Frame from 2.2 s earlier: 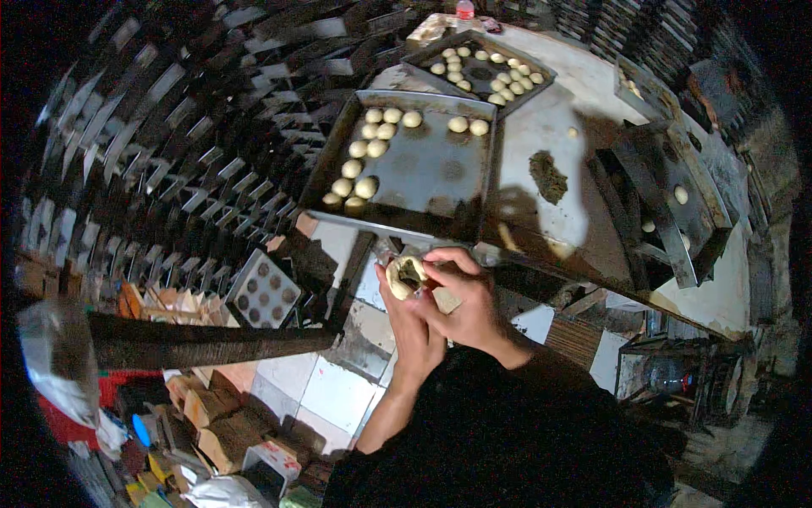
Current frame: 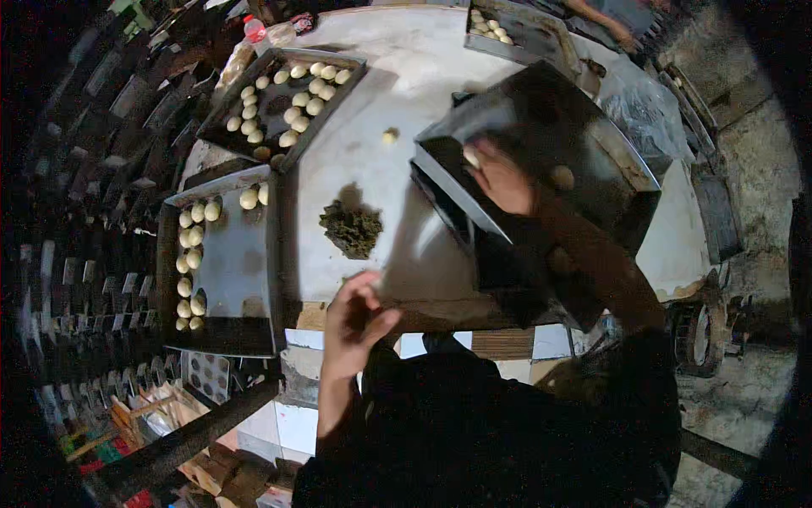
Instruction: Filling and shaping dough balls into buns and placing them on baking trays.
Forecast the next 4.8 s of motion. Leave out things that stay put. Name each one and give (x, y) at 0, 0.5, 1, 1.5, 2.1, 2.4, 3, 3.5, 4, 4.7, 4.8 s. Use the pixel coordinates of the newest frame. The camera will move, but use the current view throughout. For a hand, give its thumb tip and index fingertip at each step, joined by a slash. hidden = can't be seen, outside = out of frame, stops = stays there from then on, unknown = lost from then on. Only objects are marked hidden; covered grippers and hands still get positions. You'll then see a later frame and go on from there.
pale dough ball: (198, 305) (226, 305) (283, 303) (390, 379) (289, 420) (289, 383) (301, 275) (269, 317) (220, 476) (304, 479) (343, 469)
pinch of dark filling: hidden hidden hidden hidden hidden hidden (368, 229) (275, 310) (226, 458) hidden hidden
left hand: (400, 316)/(378, 279) (197, 322)/(185, 312) (303, 312)/(278, 284) (396, 375)/(368, 349) (282, 415)/(296, 406) (279, 382)/(293, 370) (294, 278)/(305, 265) (270, 316)/(267, 293) (236, 481)/(217, 441) (347, 457)/(313, 454) (387, 459)/(316, 427)
right hand: (472, 162)/(473, 142) (454, 182)/(459, 151) (368, 307)/(358, 285) (401, 372)/(389, 345) (275, 395)/(272, 386) (390, 257)/(388, 244) (379, 221)/(371, 212) (304, 311)/(298, 295) (237, 475)/(230, 472) (331, 489)/(315, 481) (367, 473)/(357, 470)

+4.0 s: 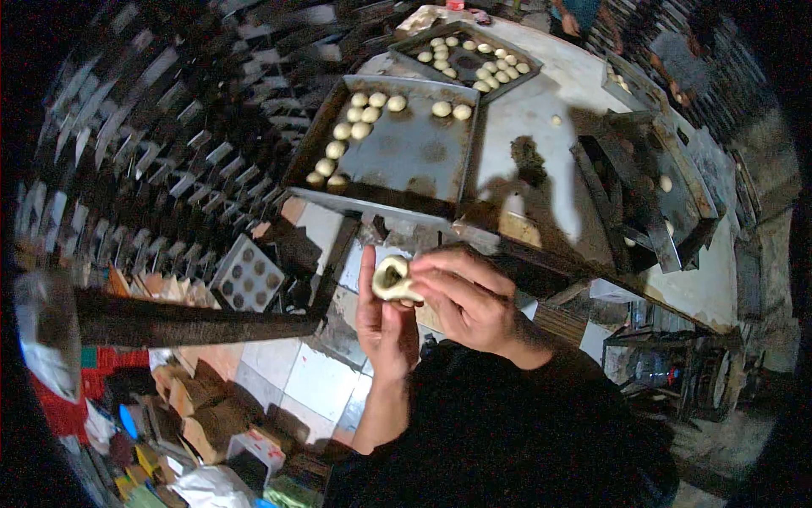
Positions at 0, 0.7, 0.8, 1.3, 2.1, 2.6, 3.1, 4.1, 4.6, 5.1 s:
pale dough ball: (396, 279) (552, 275) (597, 256) (688, 215) (671, 194) (655, 165) (642, 143) stops
pale dough ball: (336, 183) (336, 183) (336, 183) (336, 183) (336, 183) hidden hidden (570, 230) (449, 244) (449, 215)
left hand: (397, 307)/(377, 256) (554, 297)/(558, 259) (606, 285)/(576, 225) (711, 224)/(678, 175) (657, 244)/(659, 217) (491, 237)/(480, 227) (320, 224)/(301, 212) (632, 223)/(616, 188) (486, 226)/(493, 231) (466, 168)/(472, 176)
right hand: (416, 290)/(420, 276) (564, 305)/(571, 275) (603, 284)/(611, 264) (684, 245)/(692, 229) (677, 186)/(665, 183) (595, 150)/(598, 131) (651, 196)/(651, 177) (632, 212)/(628, 199) (489, 197)/(474, 202) (533, 165)/(531, 159)

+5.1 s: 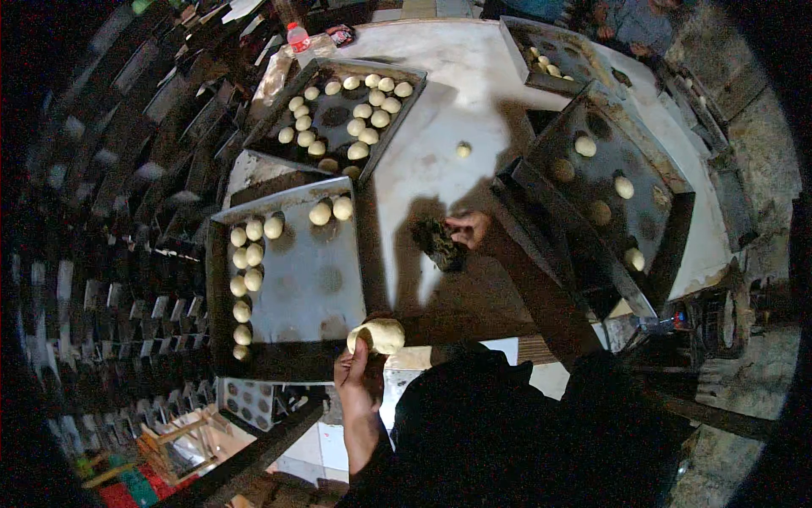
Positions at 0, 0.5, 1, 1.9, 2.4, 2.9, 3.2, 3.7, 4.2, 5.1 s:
pale dough ball: (377, 337) (399, 272) (365, 364) (456, 451) (657, 322) (624, 294) (637, 257) (652, 217) stops
pinch of dark filling: hidden (462, 222) (368, 362) hidden hidden hidden hidden hidden hidden hidden
left hand: (357, 342)/(372, 332) (392, 278)/(394, 279) (365, 373)/(353, 344) (476, 451)/(461, 441) (686, 338)/(663, 307) (655, 263)/(648, 257) (657, 311)/(654, 273) (447, 322)/(438, 294) (317, 348)/(308, 336) (477, 313)/(478, 302)
right hand: (453, 226)/(449, 214) (465, 234)/(456, 212) (393, 374)/(388, 361) (465, 478)/(471, 463) (659, 355)/(675, 333) (679, 294)/(681, 273) (667, 245)/(659, 236) (612, 231)/(611, 219) (477, 248)/(473, 241) (636, 255)/(631, 235)

